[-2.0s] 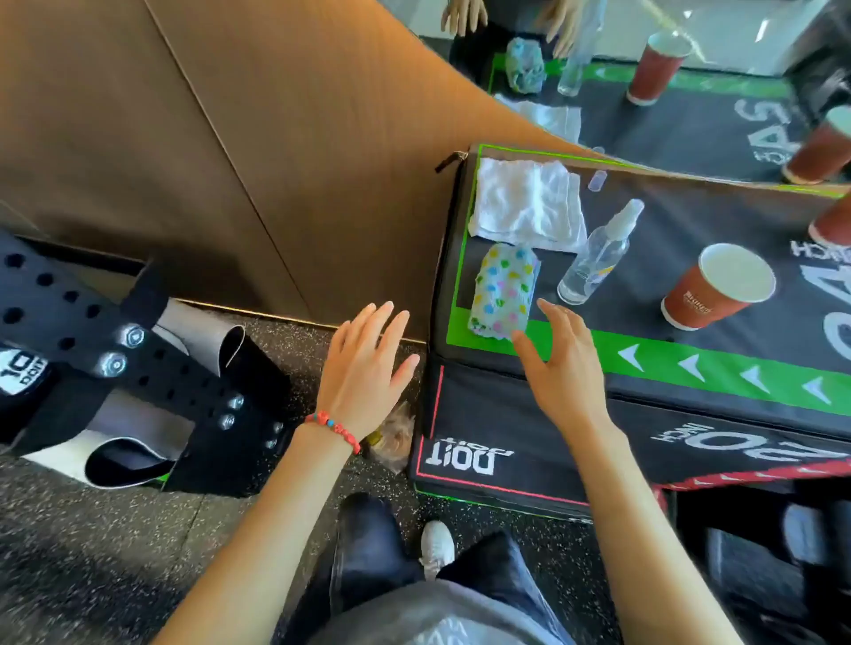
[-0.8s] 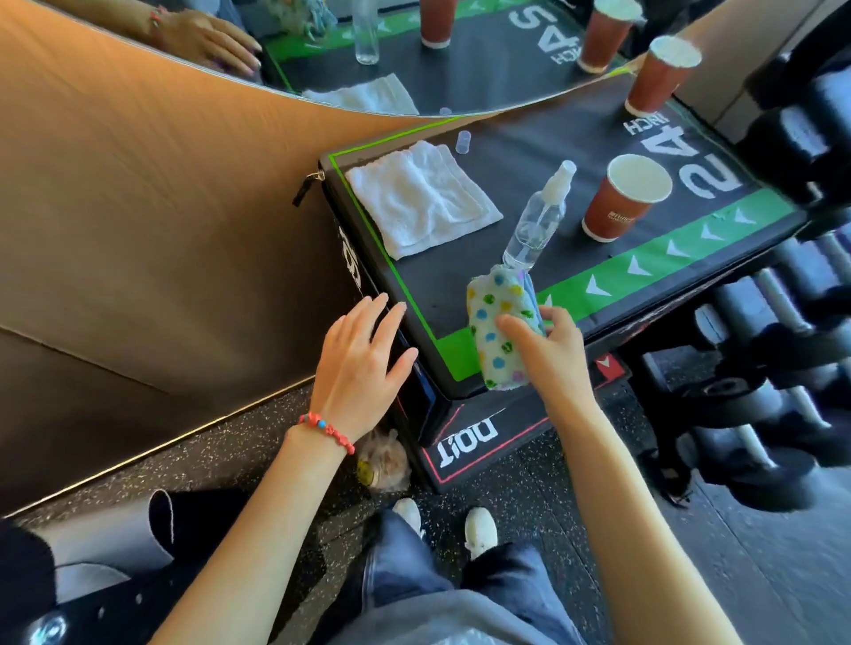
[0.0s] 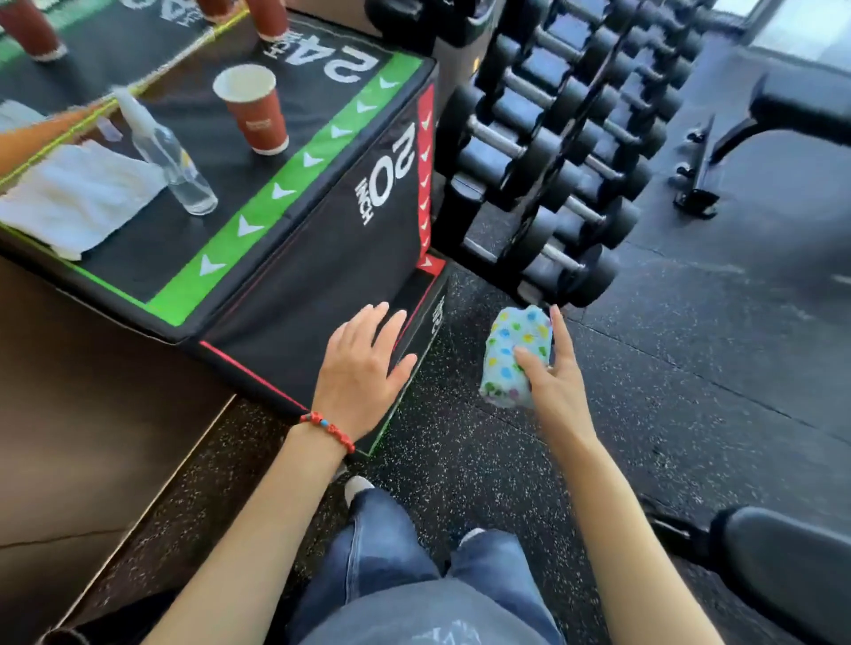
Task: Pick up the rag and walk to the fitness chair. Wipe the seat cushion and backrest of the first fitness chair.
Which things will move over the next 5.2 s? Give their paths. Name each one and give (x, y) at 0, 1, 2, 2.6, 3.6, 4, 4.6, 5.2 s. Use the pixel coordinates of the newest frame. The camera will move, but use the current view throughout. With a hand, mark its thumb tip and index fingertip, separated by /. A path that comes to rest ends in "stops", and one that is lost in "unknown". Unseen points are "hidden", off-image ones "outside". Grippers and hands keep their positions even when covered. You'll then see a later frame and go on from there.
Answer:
light blue polka-dot rag: (515, 355) outside outside (849, 578) (804, 537) outside outside outside
left hand: (407, 357)/(395, 319) (727, 453)/(746, 422) outside (796, 546)/(778, 519) (753, 546)/(745, 514) (779, 547)/(773, 516) stops
right hand: (515, 348)/(549, 304) outside outside (831, 575)/(849, 564) (791, 531)/(801, 529) outside outside outside

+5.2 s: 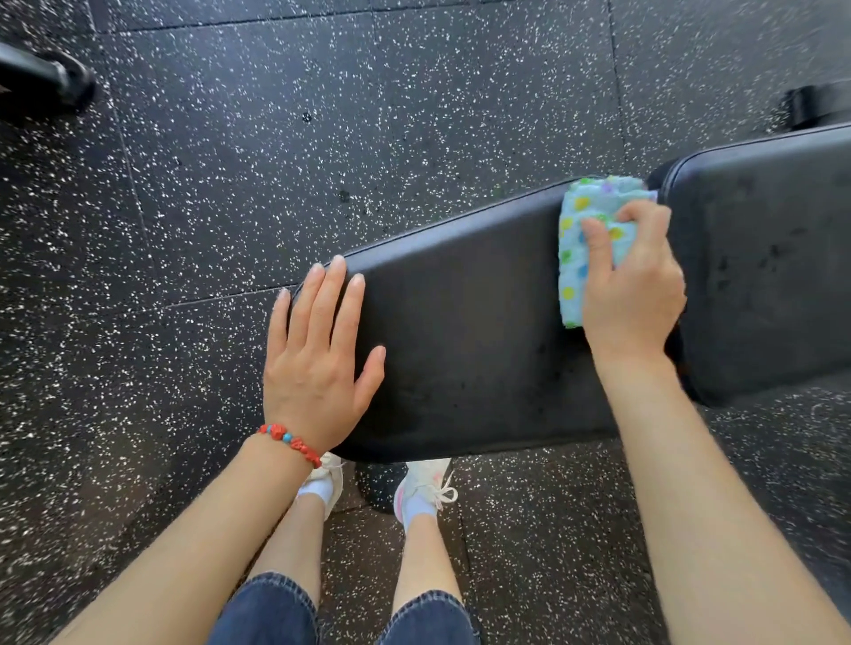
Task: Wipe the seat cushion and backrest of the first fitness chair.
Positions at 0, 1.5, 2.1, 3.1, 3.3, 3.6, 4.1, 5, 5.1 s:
light blue polka-dot rag: (598, 243) (615, 379) (628, 273) (748, 241) (749, 300) (737, 203) outside (802, 232) outside
left hand: (372, 333)/(347, 273) (416, 363)/(417, 302) (486, 352)/(471, 293) (614, 301)/(599, 246) (614, 299)/(600, 244) (616, 297)/(601, 244) (730, 265)/(709, 207) (724, 263)/(705, 207) (719, 259)/(706, 204)
right hand: (594, 212)/(626, 211) (618, 362)/(640, 360) (642, 248)/(656, 246) (742, 225)/(760, 220) (723, 286)/(759, 280) (734, 179)/(752, 174) outside (809, 219)/(805, 219) outside

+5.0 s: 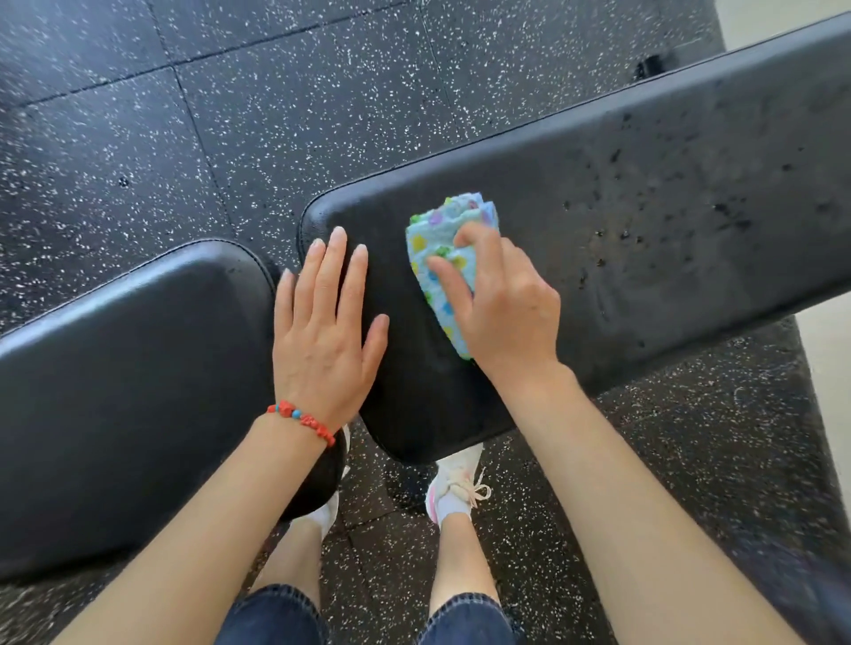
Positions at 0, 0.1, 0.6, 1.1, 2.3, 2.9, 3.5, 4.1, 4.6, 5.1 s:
light blue polka-dot rag: (448, 262) (519, 253) (465, 310) (445, 374) (586, 217) (557, 167) (592, 128) (725, 93) outside outside
left hand: (376, 308)/(352, 248) (369, 305)/(352, 245) (370, 297)/(362, 234) (370, 297)/(359, 234) (486, 282)/(460, 219) (507, 262)/(470, 205) (511, 258)/(473, 204) (637, 193)/(600, 143) stops
right hand: (434, 251)/(461, 244) (508, 235)/(539, 229) (460, 297)/(487, 294) (426, 363)/(457, 357) (577, 208)/(596, 203) (549, 153)/(565, 153) (583, 111)/(595, 106) (718, 75)/(732, 71) outside outside

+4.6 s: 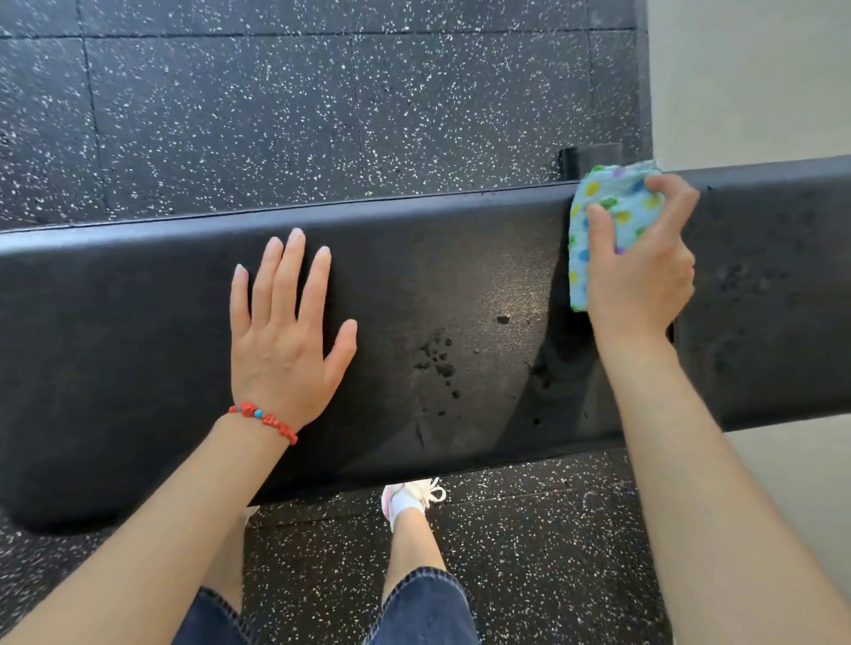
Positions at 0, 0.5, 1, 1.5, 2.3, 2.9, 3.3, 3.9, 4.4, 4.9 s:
light blue polka-dot rag: (610, 227) (634, 248) (455, 293) (492, 335) (523, 392) (652, 260) (659, 266) (803, 254) (721, 213) (721, 250)
left hand: (343, 308)/(315, 246) (346, 307)/(315, 246) (343, 309)/(315, 249) (340, 393)/(324, 338) (409, 398)/(393, 341) (513, 351)/(496, 297) (517, 352)/(495, 297) (627, 292)/(600, 238) (616, 288)/(598, 234) (616, 289)/(596, 235)
right hand: (605, 202)/(650, 189) (629, 224)/(676, 203) (427, 283)/(462, 251) (473, 321)/(516, 296) (516, 389)/(542, 360) (645, 236)/(679, 214) (647, 251)/(678, 230) (808, 234)/(837, 218) (726, 193)/(749, 168) (707, 239)/(736, 218)

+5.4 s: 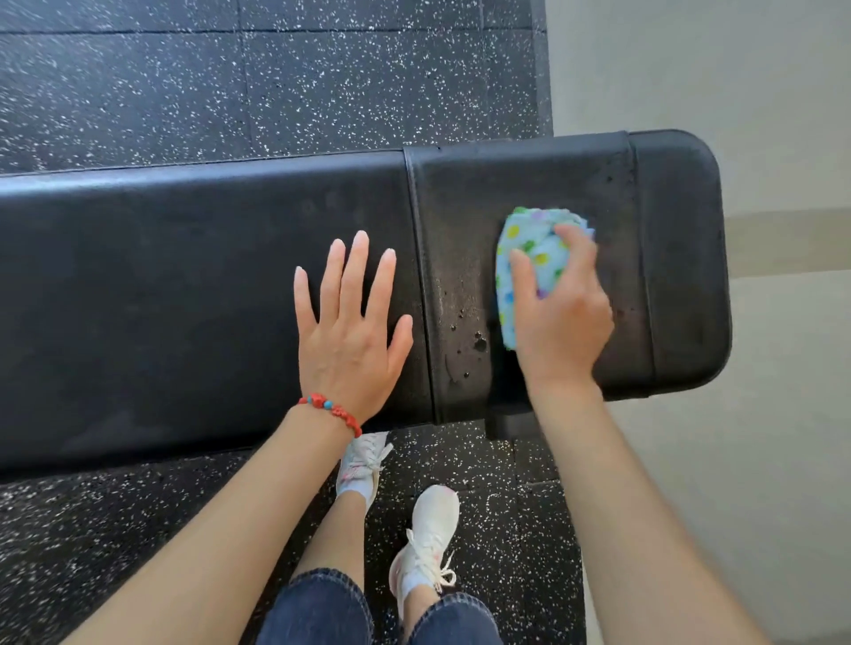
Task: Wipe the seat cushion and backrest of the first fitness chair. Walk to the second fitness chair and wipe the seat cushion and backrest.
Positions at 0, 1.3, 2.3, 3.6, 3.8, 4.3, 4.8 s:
light blue polka-dot rag: (536, 265) (666, 340) (685, 324) outside outside hidden hidden
left hand: (398, 308)/(381, 250) (480, 333)/(459, 274) (493, 312)/(476, 252) outside outside unknown
right hand: (517, 248)/(554, 232) (666, 323)/(697, 310) (676, 311)/(708, 300) outside unknown

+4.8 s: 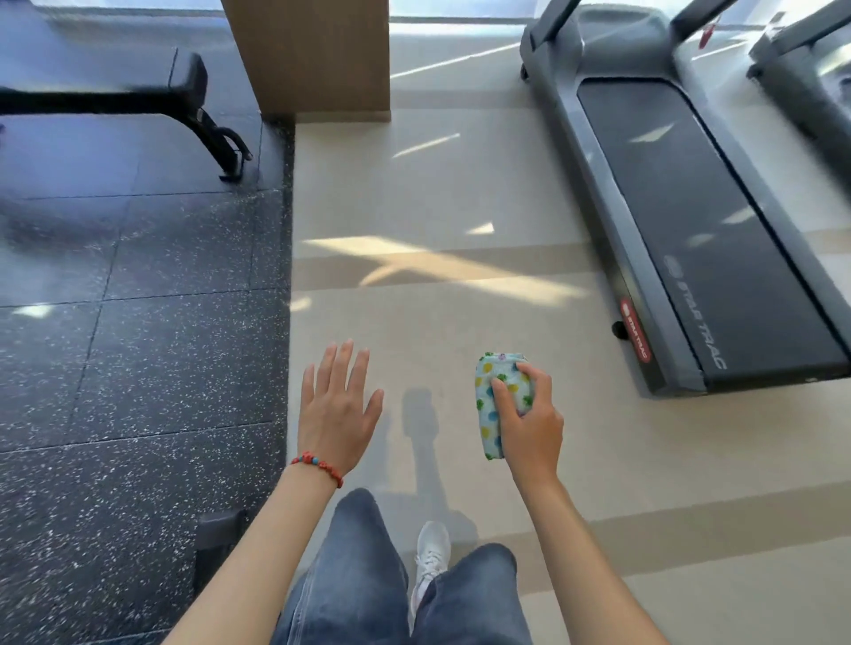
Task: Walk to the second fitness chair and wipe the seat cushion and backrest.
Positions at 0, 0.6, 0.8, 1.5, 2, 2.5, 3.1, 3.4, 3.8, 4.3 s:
light blue polka-dot rag: (503, 400) (368, 166) (333, 115) outside outside (162, 12) (180, 69) (181, 49) (173, 62) (166, 49)
left hand: (377, 392)/(363, 366) (270, 169)/(256, 153) (234, 111)/(223, 111) (136, 6)/(122, 16) outside (107, 17)/(99, 5) (142, 75)/(140, 68) (143, 77)/(140, 67) (137, 74)/(137, 67) (115, 70)/(110, 62)
right hand: (497, 380)/(513, 370) (361, 150)/(381, 135) (325, 99)/(344, 87) outside outside (157, 5)/(171, 3) (174, 68)/(187, 63) (175, 44)/(188, 38) (168, 60)/(182, 54) (160, 43)/(173, 39)

